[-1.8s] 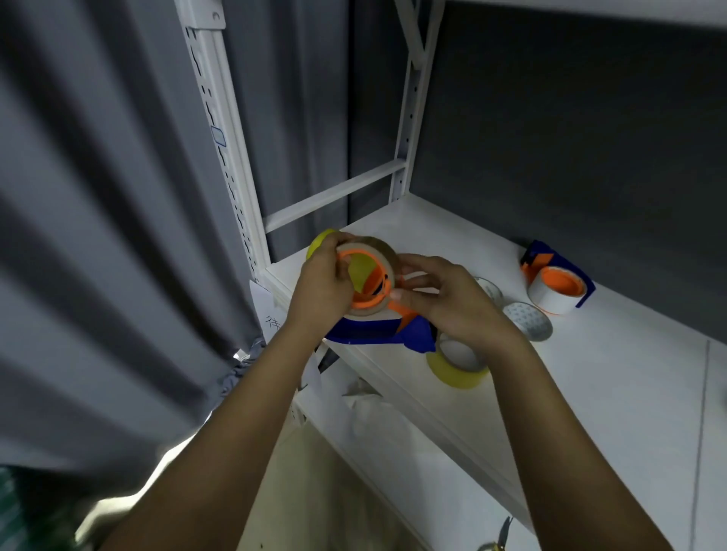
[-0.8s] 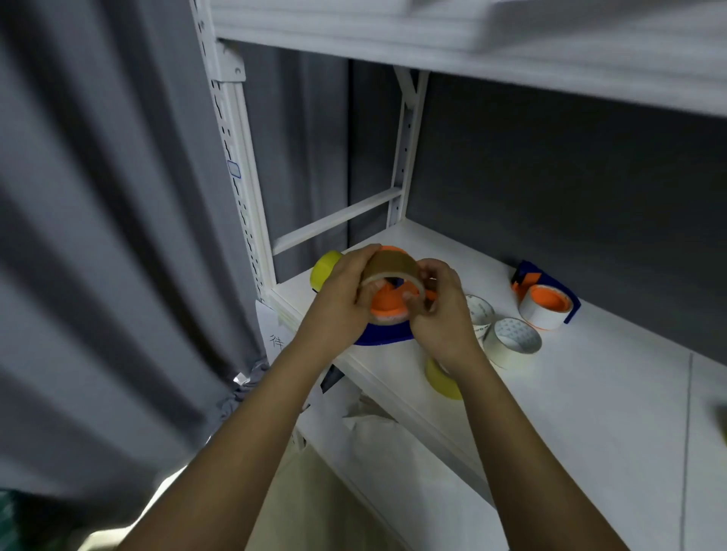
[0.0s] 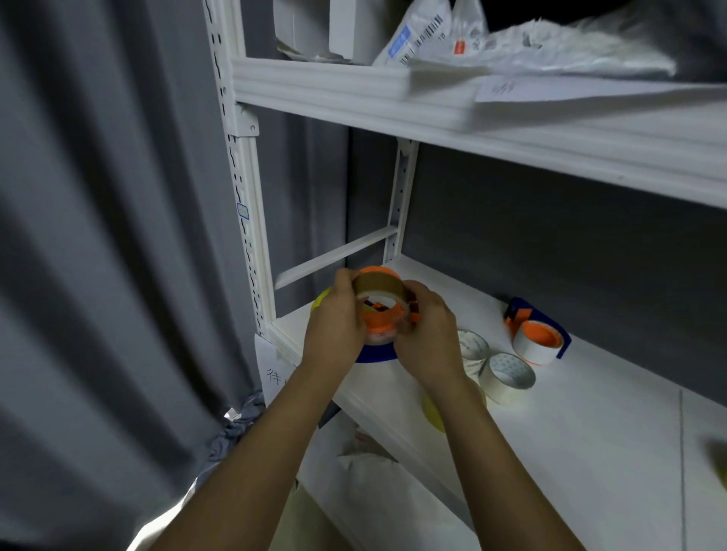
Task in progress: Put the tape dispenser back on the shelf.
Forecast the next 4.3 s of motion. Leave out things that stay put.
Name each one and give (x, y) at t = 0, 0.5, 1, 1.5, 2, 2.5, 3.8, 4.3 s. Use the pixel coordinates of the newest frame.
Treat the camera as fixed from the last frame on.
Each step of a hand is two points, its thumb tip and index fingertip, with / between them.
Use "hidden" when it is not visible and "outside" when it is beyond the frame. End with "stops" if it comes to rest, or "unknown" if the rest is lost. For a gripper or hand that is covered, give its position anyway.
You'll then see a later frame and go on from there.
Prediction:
orange and blue tape dispenser: (379, 322) (379, 321) (405, 267) (397, 273) (375, 279) (300, 311) (426, 357) (395, 354)
brown tape roll: (381, 303) (403, 318) (415, 303) (400, 318) (387, 328) (455, 340) (558, 422) (558, 422)
yellowish clear tape roll: (435, 412) (435, 412) (435, 412) (435, 412) (435, 412) (435, 412) (460, 404) (458, 381)
left hand: (365, 296)/(356, 274) (372, 260)/(375, 283) (400, 273)/(414, 270) (380, 276)/(400, 286) (382, 293)/(393, 300) (268, 281)/(280, 298) (407, 325)/(425, 347) (374, 323)/(391, 345)
right hand: (398, 311)/(400, 279) (420, 308)/(400, 277) (432, 258)/(399, 273) (411, 280)/(400, 282) (391, 283)/(362, 299) (468, 304)/(464, 303) (439, 406)/(459, 360) (428, 397)/(470, 333)

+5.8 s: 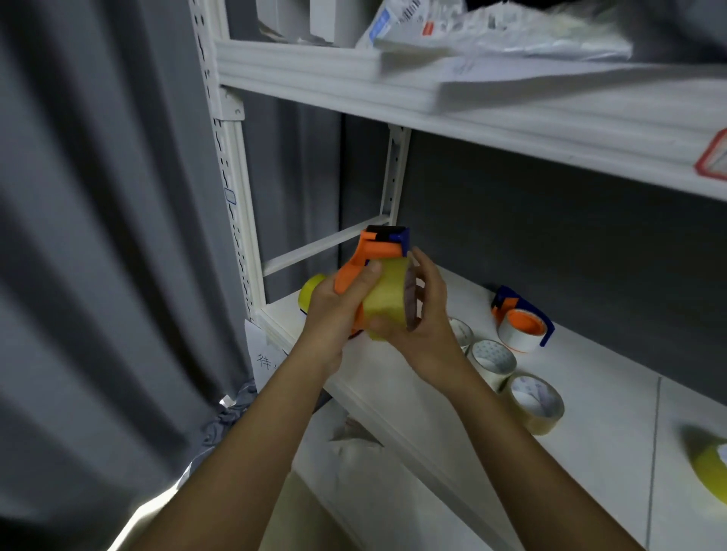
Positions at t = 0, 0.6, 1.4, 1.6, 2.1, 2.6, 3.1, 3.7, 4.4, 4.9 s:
orange and blue tape dispenser: (367, 266) (349, 226) (334, 245) (327, 243) (330, 256) (350, 256) (361, 260) (370, 258) (371, 255) (373, 267)
yellowish clear tape roll: (389, 295) (365, 266) (304, 282) (293, 282) (292, 297) (309, 304) (310, 319) (327, 311) (327, 302) (336, 305)
left hand: (376, 262)/(379, 263) (341, 244)/(355, 245) (280, 233)/(335, 252) (264, 240)/(317, 254) (268, 252)/(320, 271) (323, 261)/(345, 262) (341, 301)/(359, 285) (351, 287)/(360, 284) (345, 293)/(367, 282) (337, 303)/(354, 284)
right hand: (371, 310)/(410, 249) (407, 251)/(365, 259) (366, 254)/(354, 247) (361, 246)/(348, 241) (366, 253)/(358, 250) (374, 266)/(354, 271) (339, 321)/(364, 266) (344, 328)/(374, 260) (342, 345)/(363, 264) (365, 284)/(363, 274)

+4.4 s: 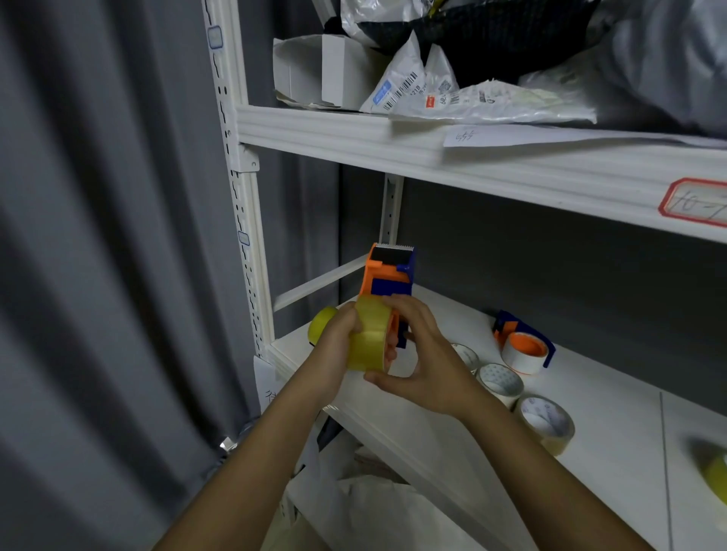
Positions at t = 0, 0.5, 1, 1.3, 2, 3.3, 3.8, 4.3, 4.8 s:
orange and blue tape dispenser: (386, 289) (385, 299) (384, 307) (383, 308) (398, 311) (389, 319) (369, 314) (352, 317) (350, 321)
yellowish clear tape roll: (370, 333) (367, 340) (369, 347) (366, 351) (380, 355) (371, 364) (363, 363) (356, 368) (363, 363)
left hand: (363, 325)/(382, 314) (352, 335)/(366, 316) (351, 347)/(373, 328) (349, 349)/(367, 328) (361, 345)/(382, 335) (353, 338)/(371, 333) (342, 329)/(363, 322) (350, 325)/(375, 340) (370, 385)/(361, 330)
right hand: (364, 374)/(381, 297) (383, 315)/(377, 306) (366, 347)/(372, 322) (382, 326)/(371, 323) (394, 321)/(384, 332) (370, 354)/(376, 326) (368, 364)/(373, 339) (364, 353)/(359, 337) (372, 335)/(367, 329)

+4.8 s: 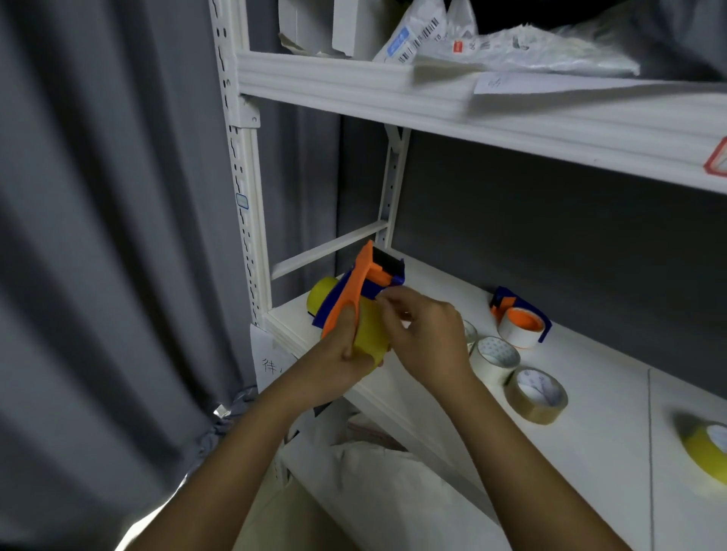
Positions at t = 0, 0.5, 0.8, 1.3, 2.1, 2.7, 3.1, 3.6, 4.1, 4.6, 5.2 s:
orange and blue tape dispenser: (357, 289) (375, 313) (367, 311) (352, 333) (339, 331) (363, 316) (380, 317) (388, 326) (385, 321) (385, 321) (391, 326)
yellowish clear tape roll: (369, 331) (393, 350) (385, 345) (369, 365) (360, 362) (382, 353) (390, 358) (376, 374) stops
left hand: (376, 352)/(367, 297) (399, 369)/(392, 324) (393, 360)/(385, 322) (376, 383)/(374, 368) (371, 382)/(365, 354) (388, 375)/(388, 344) (391, 384)/(393, 329) (383, 339)/(393, 350) (381, 328)/(387, 350) (385, 322)/(396, 348) (386, 345)/(398, 356)
right hand: (381, 302)/(374, 296) (407, 312)/(400, 310) (389, 335)/(385, 320) (378, 358)/(373, 347) (373, 357)/(367, 336) (396, 348)/(388, 349) (407, 327)/(401, 330) (396, 327)/(386, 342) (383, 325)/(378, 334) (390, 312)/(383, 319) (409, 304)/(400, 309)

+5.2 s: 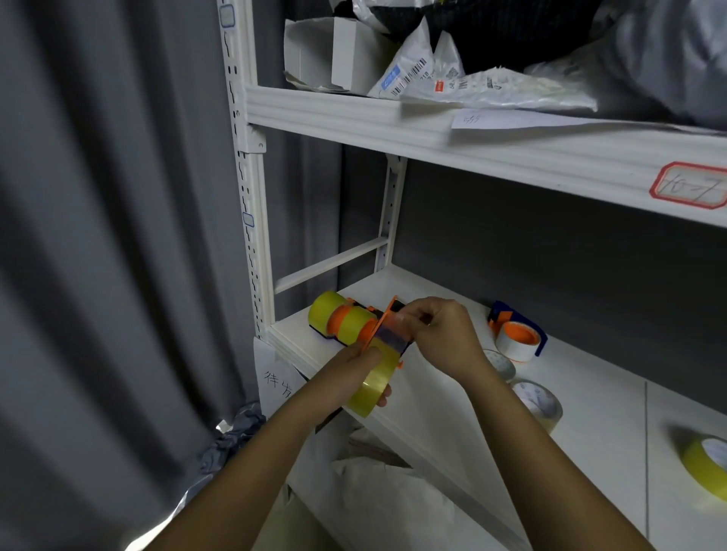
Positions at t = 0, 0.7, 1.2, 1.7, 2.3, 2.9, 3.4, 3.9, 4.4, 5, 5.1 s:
orange and blue tape dispenser: (385, 336) (395, 326) (395, 315) (378, 333) (380, 327) (374, 329) (364, 325) (366, 333) (367, 338) (355, 346) (354, 347)
yellowish clear tape roll: (373, 377) (384, 370) (380, 356) (363, 375) (362, 369) (354, 370) (343, 367) (343, 372) (339, 379) (326, 382) (324, 384)
left hand: (381, 354)/(392, 365) (404, 351)/(410, 352) (397, 326)/(405, 341) (377, 335)/(384, 359) (365, 333)/(367, 362) (357, 343)/(359, 365) (346, 335)/(349, 361) (350, 345)/(356, 361) (345, 343)/(351, 362) (330, 346)/(333, 365) (329, 346)/(332, 367)
right hand: (402, 315)/(393, 319) (416, 292)/(413, 301) (422, 267)/(418, 276) (423, 284)/(425, 297) (429, 287)/(430, 301) (402, 272)/(400, 276) (404, 277)/(402, 281) (403, 276)/(403, 284) (405, 276)/(403, 282) (399, 301)/(407, 289) (397, 300)/(405, 290)

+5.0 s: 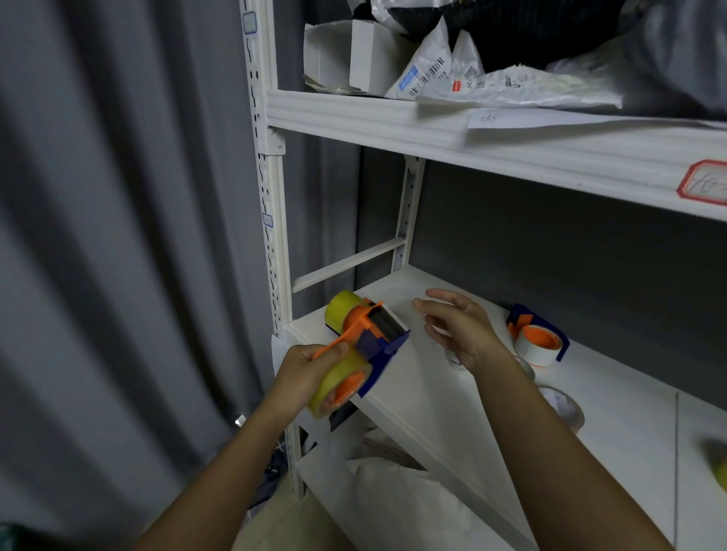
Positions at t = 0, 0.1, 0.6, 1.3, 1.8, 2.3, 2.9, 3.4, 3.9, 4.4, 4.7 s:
orange and blue tape dispenser: (369, 345) (368, 346) (361, 356) (369, 341) (367, 336) (369, 331) (372, 330) (376, 328) (381, 339) (376, 334) (373, 331)
yellowish clear tape roll: (340, 381) (338, 382) (329, 393) (344, 376) (341, 371) (343, 367) (346, 366) (351, 364) (355, 377) stops
left hand: (345, 345)/(347, 364) (343, 345)/(346, 366) (334, 355)/(337, 375) (343, 342)/(349, 358) (342, 340)/(347, 359) (344, 336)/(346, 358) (345, 335)/(352, 356) (349, 331)/(355, 353) (355, 341)/(362, 355) (346, 335)/(355, 343) (343, 336)/(352, 342)
right hand: (414, 301)/(422, 290) (412, 300)/(420, 290) (433, 335)/(435, 329) (399, 300)/(394, 315) (398, 294)/(395, 297) (398, 290)/(394, 293) (400, 289)/(395, 289) (399, 289)/(388, 300) (406, 298)/(396, 302) (409, 302)/(396, 299) (415, 297)/(402, 292)

